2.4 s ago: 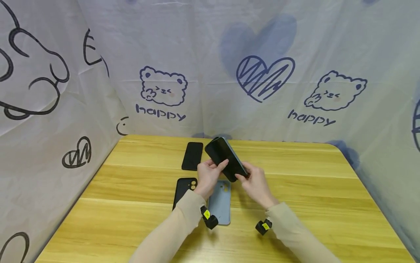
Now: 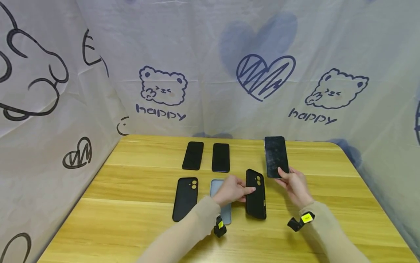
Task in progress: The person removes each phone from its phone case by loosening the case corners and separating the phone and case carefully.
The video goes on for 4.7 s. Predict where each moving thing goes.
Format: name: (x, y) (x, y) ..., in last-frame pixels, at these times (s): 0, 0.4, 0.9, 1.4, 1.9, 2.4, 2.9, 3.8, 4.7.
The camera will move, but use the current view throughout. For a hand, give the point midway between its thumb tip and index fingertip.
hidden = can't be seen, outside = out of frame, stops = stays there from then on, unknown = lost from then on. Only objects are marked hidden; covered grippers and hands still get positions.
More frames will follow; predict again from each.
black-screen smartphone: (276, 156) (275, 157) (271, 158) (263, 154) (256, 150) (252, 153) (252, 155) (252, 157) (252, 159)
black phone case: (256, 194) (259, 201) stops
left hand: (244, 187) (247, 196) (246, 200) (245, 203) stops
right hand: (274, 164) (272, 165) (269, 165) (262, 160) (253, 155) (250, 158) (252, 159) (254, 166) (254, 167)

